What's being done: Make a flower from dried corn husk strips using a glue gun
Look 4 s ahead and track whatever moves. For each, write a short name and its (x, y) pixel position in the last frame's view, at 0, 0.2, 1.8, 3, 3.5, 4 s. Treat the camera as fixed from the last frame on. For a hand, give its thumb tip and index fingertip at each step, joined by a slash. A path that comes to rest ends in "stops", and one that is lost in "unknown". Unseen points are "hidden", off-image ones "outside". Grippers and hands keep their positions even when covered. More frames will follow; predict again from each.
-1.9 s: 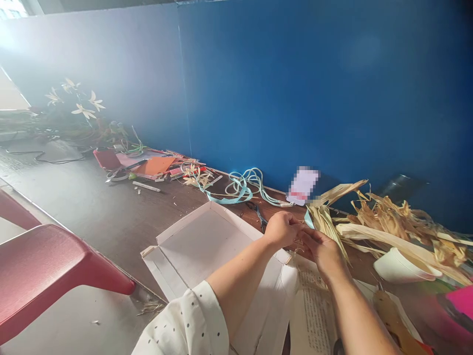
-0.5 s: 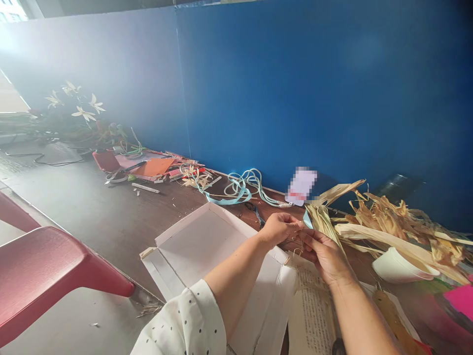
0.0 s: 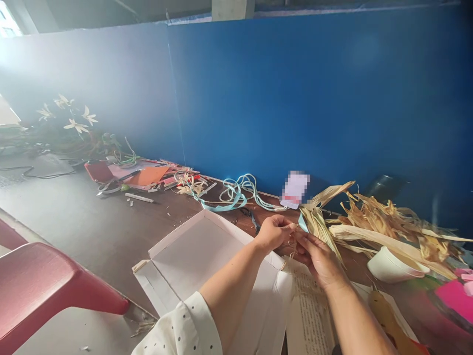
left hand: (297, 226)/(292, 230) (297, 225)/(292, 229) (301, 225)/(294, 231) (293, 214)/(293, 224) (296, 226)/(291, 231) (295, 222)/(295, 230)

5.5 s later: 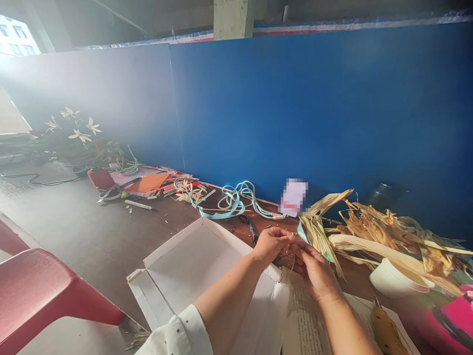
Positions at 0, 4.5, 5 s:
small corn husk flower piece with thin strand: (293, 238) (301, 240) (336, 234)
right hand: (293, 244)/(290, 242) (303, 240)/(303, 237) (335, 233)/(336, 232)

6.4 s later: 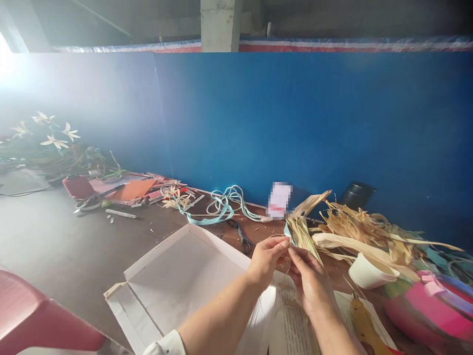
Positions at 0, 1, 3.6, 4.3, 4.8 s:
small corn husk flower piece with thin strand: (288, 246) (293, 249) (293, 253) stops
left hand: (290, 241)/(293, 243) (292, 245)/(289, 253) (299, 252)/(292, 259) stops
right hand: (290, 251)/(289, 248) (298, 251)/(296, 249) (344, 331)/(344, 328) (297, 299)/(295, 307) (303, 296)/(300, 300)

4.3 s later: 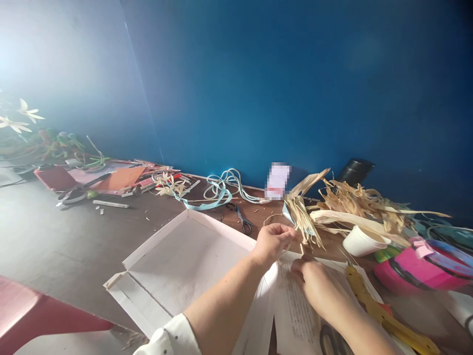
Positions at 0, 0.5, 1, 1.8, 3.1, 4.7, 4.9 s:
left hand: (302, 230)/(296, 238) (302, 230)/(296, 236) (300, 228)/(294, 236) (294, 223)/(291, 232) (297, 227)/(293, 233) (300, 228)/(296, 235) (300, 229)/(301, 235)
right hand: (297, 271)/(295, 277) (302, 268)/(300, 271) (291, 256)/(288, 258) (301, 245)/(299, 245) (310, 232)/(311, 232) (304, 222)/(303, 220) (304, 223)/(300, 220)

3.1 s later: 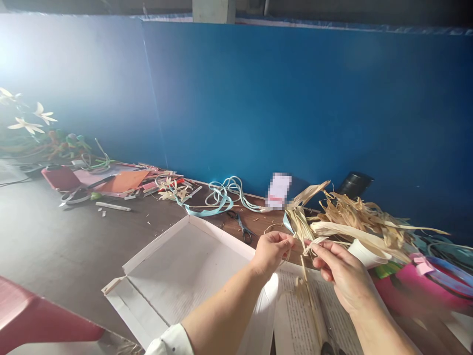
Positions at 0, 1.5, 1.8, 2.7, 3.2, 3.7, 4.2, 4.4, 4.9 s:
small corn husk flower piece with thin strand: (295, 239) (298, 238) (300, 236) (297, 235) (276, 221) (275, 220) stops
left hand: (298, 237)/(294, 244) (301, 239)/(297, 246) (302, 240)/(302, 246) (302, 237)/(296, 244) (280, 224)/(278, 230) (280, 223)/(277, 228) stops
right hand: (311, 243)/(312, 244) (305, 233)/(304, 231) (305, 234)/(301, 231) (298, 236)/(295, 234) (300, 262)/(298, 262) (319, 265)/(320, 267) unknown

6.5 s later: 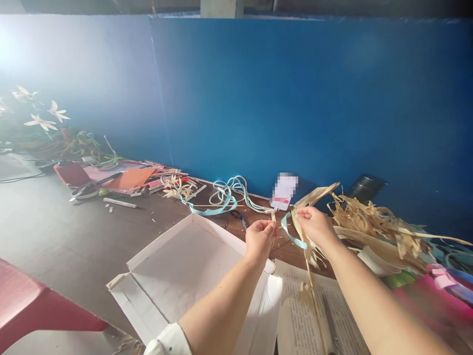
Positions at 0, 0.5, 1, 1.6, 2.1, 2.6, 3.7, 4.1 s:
small corn husk flower piece with thin strand: (273, 218) (304, 245) (307, 249) (299, 242) (304, 243) (311, 249) stops
left hand: (278, 221)/(276, 227) (310, 247)/(302, 256) (308, 247)/(302, 253) (303, 239)/(295, 245) (305, 244)/(298, 248) (311, 248)/(302, 252) (313, 251)/(308, 257) (309, 253)/(309, 257)
right hand: (294, 214)/(296, 214) (305, 244)/(302, 245) (311, 244)/(307, 242) (305, 245)/(302, 243) (306, 244)/(305, 243) (311, 244)/(314, 245) unknown

